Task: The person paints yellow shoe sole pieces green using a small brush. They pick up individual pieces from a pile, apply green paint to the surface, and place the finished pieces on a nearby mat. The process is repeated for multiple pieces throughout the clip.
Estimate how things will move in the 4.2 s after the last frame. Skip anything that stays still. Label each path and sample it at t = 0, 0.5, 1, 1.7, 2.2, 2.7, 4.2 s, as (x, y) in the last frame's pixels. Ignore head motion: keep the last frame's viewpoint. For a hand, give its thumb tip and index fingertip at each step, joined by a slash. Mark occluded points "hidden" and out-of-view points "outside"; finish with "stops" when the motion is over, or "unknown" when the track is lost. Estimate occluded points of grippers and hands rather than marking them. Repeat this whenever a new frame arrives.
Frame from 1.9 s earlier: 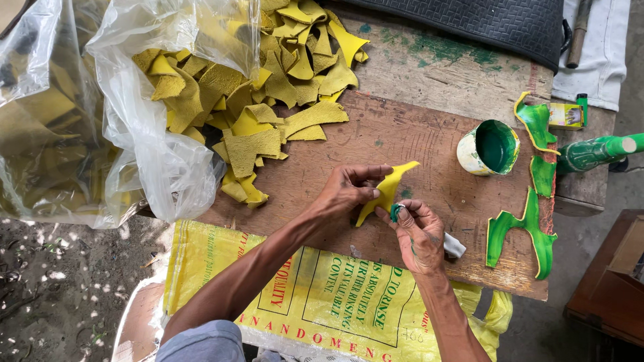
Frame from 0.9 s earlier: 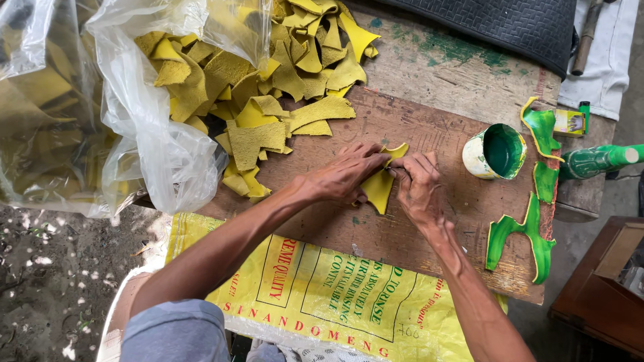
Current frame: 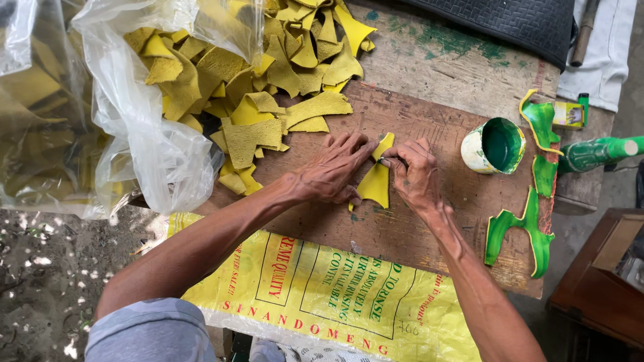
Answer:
small green-stained paint applicator: (384, 161) (382, 158) (385, 201) (371, 200) (360, 199) (354, 210) (388, 134)
left hand: (357, 205)/(377, 141) (355, 212)/(377, 141) (352, 208)/(375, 141) (353, 213)/(377, 137) (339, 208)/(379, 140) (340, 193)/(377, 142) (350, 213)/(365, 180)
right hand: (387, 161)/(388, 157) (396, 159)/(388, 168) (401, 189)/(392, 193) (383, 167)/(374, 177) (372, 190)/(369, 196) (365, 203)/(360, 206) (391, 128)/(394, 136)

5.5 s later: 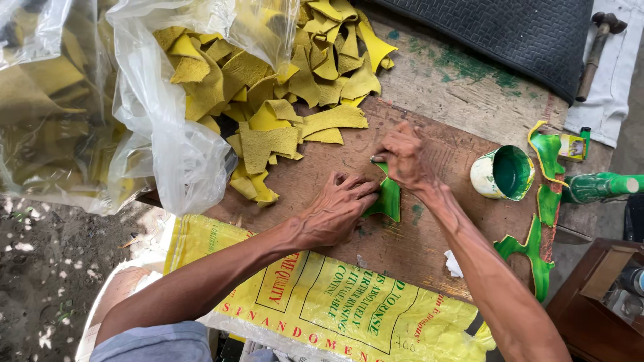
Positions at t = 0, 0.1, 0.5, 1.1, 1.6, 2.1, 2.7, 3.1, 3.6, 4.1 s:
Y-shaped sole piece: (388, 193) (389, 189) (389, 188) (389, 182) (391, 180) (391, 193) (392, 184) stops
small green-stained paint applicator: (375, 159) (377, 150) (376, 147) (404, 142) (395, 168) (379, 166) (399, 149) (395, 199) (391, 178) (368, 221)
left hand: (356, 220)/(375, 195) (357, 220)/(377, 194) (357, 220)/(377, 195) (355, 217)/(376, 194) (356, 218)/(377, 195) (357, 222)/(377, 197) (356, 221)/(379, 195) (356, 220)/(380, 194) (362, 222)/(383, 185) (372, 160)/(391, 142)
right hand: (384, 149)/(377, 154) (379, 145)/(379, 151) (383, 140)/(384, 145) (409, 136)/(407, 143) (401, 162)/(402, 165) (387, 155)/(383, 163) (401, 142)/(407, 149) (403, 188)/(396, 197) (394, 177)/(393, 179) (373, 213)/(369, 219)

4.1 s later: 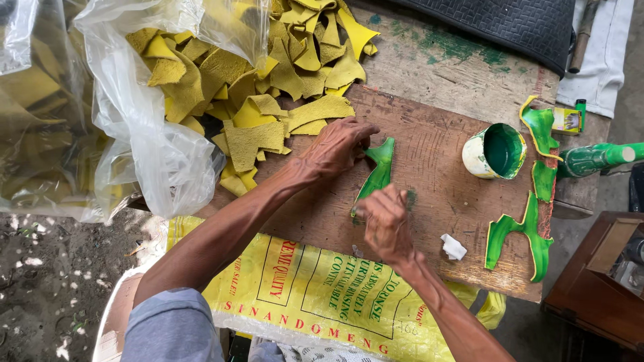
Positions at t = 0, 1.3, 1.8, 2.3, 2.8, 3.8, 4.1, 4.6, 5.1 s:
Y-shaped sole piece: (378, 175) (377, 172) (372, 183) (370, 193) (371, 196) (370, 197) (370, 192) (373, 195) (361, 186)
small green-stained paint applicator: (358, 211) (397, 187) (393, 186) (388, 158) (374, 174) (394, 170) (364, 224) (368, 231) (411, 235)
left hand: (359, 150)/(377, 130) (366, 203)/(353, 161) (356, 213)/(351, 203) (352, 226)/(346, 221) (352, 225)/(349, 221) (353, 227)/(349, 222) (354, 226)/(348, 223) (359, 174)/(378, 148) (347, 164)/(356, 148)
right hand: (363, 202)/(359, 209) (399, 187)/(402, 185) (393, 188)/(396, 186) (394, 155)/(390, 162) (376, 160)/(377, 169) (395, 166)/(398, 170) (373, 214)/(370, 218) (371, 226)/(372, 229) (361, 196)/(358, 202)

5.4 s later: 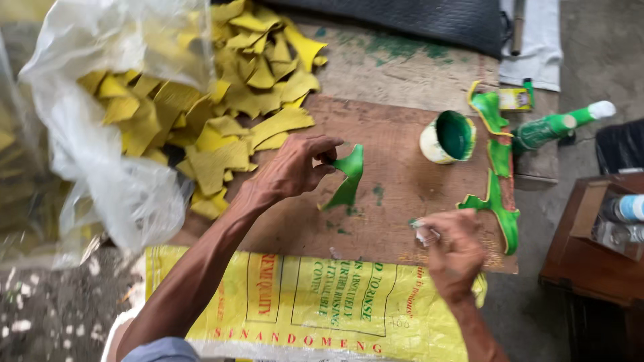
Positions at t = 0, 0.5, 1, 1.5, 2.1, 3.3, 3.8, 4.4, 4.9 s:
Y-shaped sole piece: (348, 177) (531, 43) (479, 65) (490, 52) (461, 61) (435, 86) (430, 51) (344, 165) (344, 177)
small green-stained paint applicator: (415, 223) (452, 233) (447, 233) (455, 227) (455, 228) (442, 224) (439, 217) (406, 222) (373, 205)
left hand: (332, 167)/(343, 141) (523, 48)/(522, 18) (467, 66)/(462, 52) (482, 56)/(477, 47) (447, 65)/(438, 48) (436, 74)/(427, 42) (432, 63)/(414, 20) (329, 192)/(317, 153) (324, 210)/(307, 187)
right hand: (416, 230)/(418, 228) (452, 237)/(458, 233) (449, 238)/(456, 234) (455, 231)/(461, 227) (456, 232)/(463, 228) (444, 229)/(449, 222) (445, 221)/(446, 214) (408, 223)/(410, 218) (377, 205)/(377, 201)

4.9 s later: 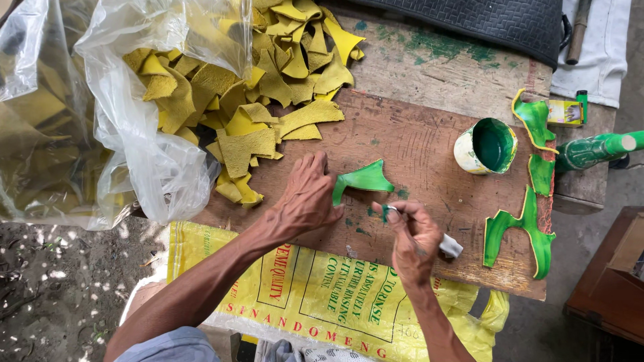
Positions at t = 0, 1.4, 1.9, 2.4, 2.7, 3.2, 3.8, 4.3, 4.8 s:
small green-stained paint applicator: (387, 212) (362, 192) (409, 218) (407, 212) stops
left hand: (338, 209)/(325, 185) (339, 180)/(342, 155) (339, 189)/(344, 173) (360, 214)/(354, 178) (356, 218)/(349, 182) (359, 218)/(348, 183) (358, 220)/(348, 181) (362, 225)/(346, 184) (361, 229)/(345, 187)
right hand: (391, 212)/(392, 209) (364, 191)/(364, 188) (413, 218)/(419, 215) (408, 213)/(411, 212) stops

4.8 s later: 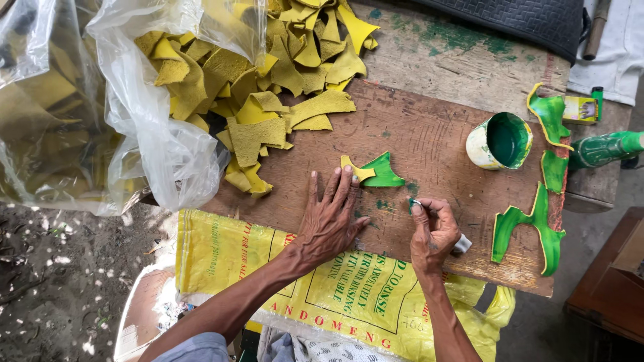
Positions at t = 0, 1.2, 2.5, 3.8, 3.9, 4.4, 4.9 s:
Y-shaped sole piece: (375, 172) (370, 164) (359, 168) (543, 73) stops
small green-stained paint applicator: (414, 203) (416, 208) (366, 157) (435, 227) (434, 226) (455, 225) (496, 150)
long curved yellow sole strip: (321, 105) (321, 105) (321, 105) (321, 105) (321, 105) (347, 109) (352, 128)
left hand: (367, 220)/(353, 177) (347, 172)/(359, 129) (335, 153)/(354, 121) (516, 78)/(535, 48) (510, 54)/(525, 30) (338, 108)/(338, 94) (323, 79)/(323, 79)
right hand: (415, 204)/(419, 204) (417, 209)/(420, 207) (375, 150)/(371, 162) (438, 230)/(443, 226) (437, 230)/(441, 226) (459, 225)/(463, 221) (497, 148)/(500, 145)

